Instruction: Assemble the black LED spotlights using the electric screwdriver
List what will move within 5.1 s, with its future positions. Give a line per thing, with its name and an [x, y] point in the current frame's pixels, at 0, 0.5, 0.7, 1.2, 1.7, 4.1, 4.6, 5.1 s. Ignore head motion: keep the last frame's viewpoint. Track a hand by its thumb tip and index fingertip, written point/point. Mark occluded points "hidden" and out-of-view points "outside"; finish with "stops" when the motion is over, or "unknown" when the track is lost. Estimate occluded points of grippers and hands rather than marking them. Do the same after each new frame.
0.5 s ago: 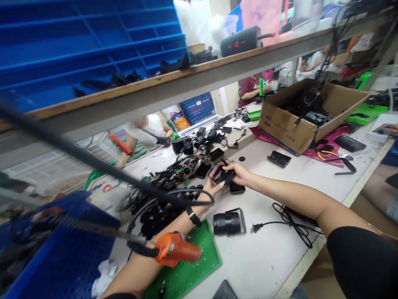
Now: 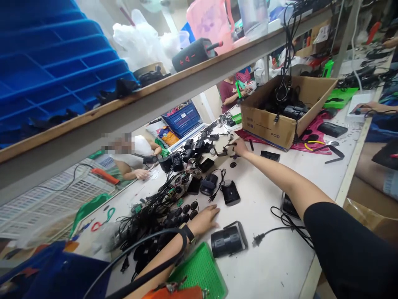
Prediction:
wired LED assembly with power cord: hidden hidden hidden hidden hidden hidden [242, 160] [239, 152]
bunch of black brackets: [235, 146] [226, 144] [226, 145] [224, 145] [222, 144] hidden [301, 171] [301, 171]
left hand: [222, 228]/[223, 210] [218, 238]/[221, 207] [219, 238]/[221, 208] [218, 238]/[221, 207] [219, 239]/[222, 207] [217, 235]/[223, 204] stops
right hand: [229, 145]/[230, 142] [217, 151]/[219, 147] [219, 151]/[220, 146] unknown

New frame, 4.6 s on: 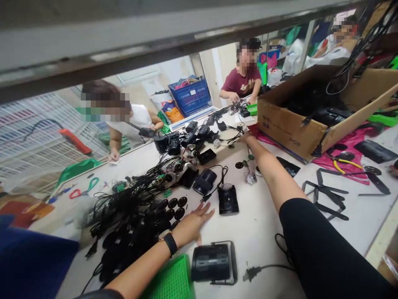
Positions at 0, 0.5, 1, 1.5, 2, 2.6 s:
wired LED assembly with power cord: [248, 160] [247, 151] [245, 156] [293, 232] hidden outside
left hand: [198, 243]/[215, 210] [200, 244]/[216, 209] [199, 241]/[216, 209] [196, 207]/[197, 198] unknown
right hand: [238, 136]/[241, 133] [234, 123]/[235, 124] [237, 122]/[236, 123] [260, 160]/[250, 139] unknown

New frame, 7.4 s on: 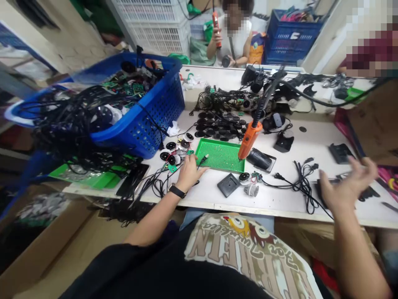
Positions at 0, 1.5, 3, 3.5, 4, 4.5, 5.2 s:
orange electric screwdriver: [249, 139] [249, 139] [249, 139] [249, 139] [249, 139] [252, 152] [258, 162]
wired LED assembly with power cord: [255, 180] [258, 184] [250, 192] [256, 185] [244, 182] stops
black perforated round disc: hidden [248, 179] [236, 209] [230, 208] [227, 186] [228, 187] [226, 183]
left hand: [206, 167]/[199, 160] [227, 194]/[225, 177] [238, 214]/[244, 204] [231, 214]/[236, 204] [235, 200]/[232, 181] [233, 192]/[231, 181] [229, 189]/[225, 178]
right hand: [319, 169]/[349, 156] [256, 194]/[257, 174] [253, 174]/[254, 165] [274, 162]/[281, 150] [251, 163]/[258, 144] [256, 159]/[246, 135] [259, 166]/[250, 144]

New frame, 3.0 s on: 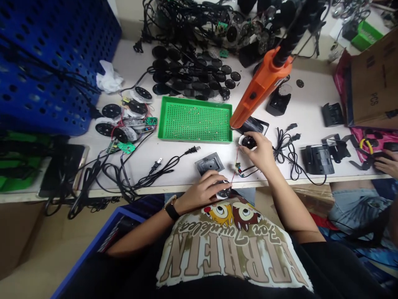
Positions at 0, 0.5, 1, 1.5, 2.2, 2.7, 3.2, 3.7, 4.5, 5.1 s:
orange electric screwdriver: [260, 86] [260, 86] [260, 86] [274, 118] [271, 136] [280, 154] [292, 159] [288, 159] [308, 160] [300, 135]
wired LED assembly with power cord: [238, 169] [246, 162] [230, 158] stops
black perforated round disc: [223, 192] [215, 193] [211, 165] [213, 167] [210, 162] [210, 164] [212, 165] [212, 165] [210, 163] [190, 131]
left hand: [225, 196]/[232, 186] [217, 198]/[223, 187] [221, 180]/[216, 160] [217, 172]/[214, 160] [213, 170]/[207, 156] [214, 171]/[209, 156] [215, 172]/[211, 158] [215, 172]/[212, 157] [213, 169]/[209, 154] [193, 136]/[191, 119]
right hand: [241, 146]/[242, 136] [271, 134]/[282, 116] [242, 138]/[254, 108] [267, 145]/[242, 91] [269, 155]/[247, 109] [226, 182]/[217, 155] [238, 174]/[217, 153] [215, 169]/[214, 163] [269, 164]/[251, 149] [257, 145]/[258, 140]

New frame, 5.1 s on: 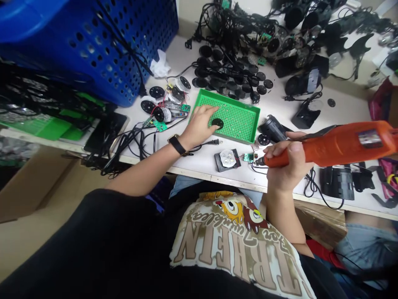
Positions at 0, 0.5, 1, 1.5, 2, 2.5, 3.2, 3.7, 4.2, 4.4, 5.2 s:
orange electric screwdriver: [330, 147] [311, 168] [313, 161] [307, 159] [313, 168] [328, 182] [326, 162] [321, 169] [295, 172] [318, 160] [297, 135]
wired LED assembly with power cord: [247, 157] [247, 157] [247, 157] [247, 157] [244, 158] [249, 162] [246, 167] [242, 170] [238, 173] [240, 175] [238, 171]
black rectangular plastic base: [227, 161] [227, 161] [227, 161] [227, 160] [225, 162] [228, 163] [231, 166] [228, 169] [230, 160] [229, 159] [228, 155]
left hand: [218, 129]/[221, 113] [228, 171]/[229, 172] [216, 121]/[217, 122] [227, 149]/[228, 140] [228, 166]/[236, 151] [231, 172]/[248, 158] [232, 182]/[248, 157] [225, 184]/[249, 163] [240, 163]/[229, 161] [240, 154]/[230, 157] [228, 158]/[227, 151]
right hand: [292, 142]/[290, 139] [301, 173]/[287, 157] [305, 159]/[306, 148] [304, 154]/[304, 147] [295, 161]/[298, 152] [294, 172]/[299, 163] [287, 156]/[282, 148] [285, 161]/[281, 154] [262, 168]/[261, 158] [280, 158]/[278, 149] [315, 152]/[282, 118]

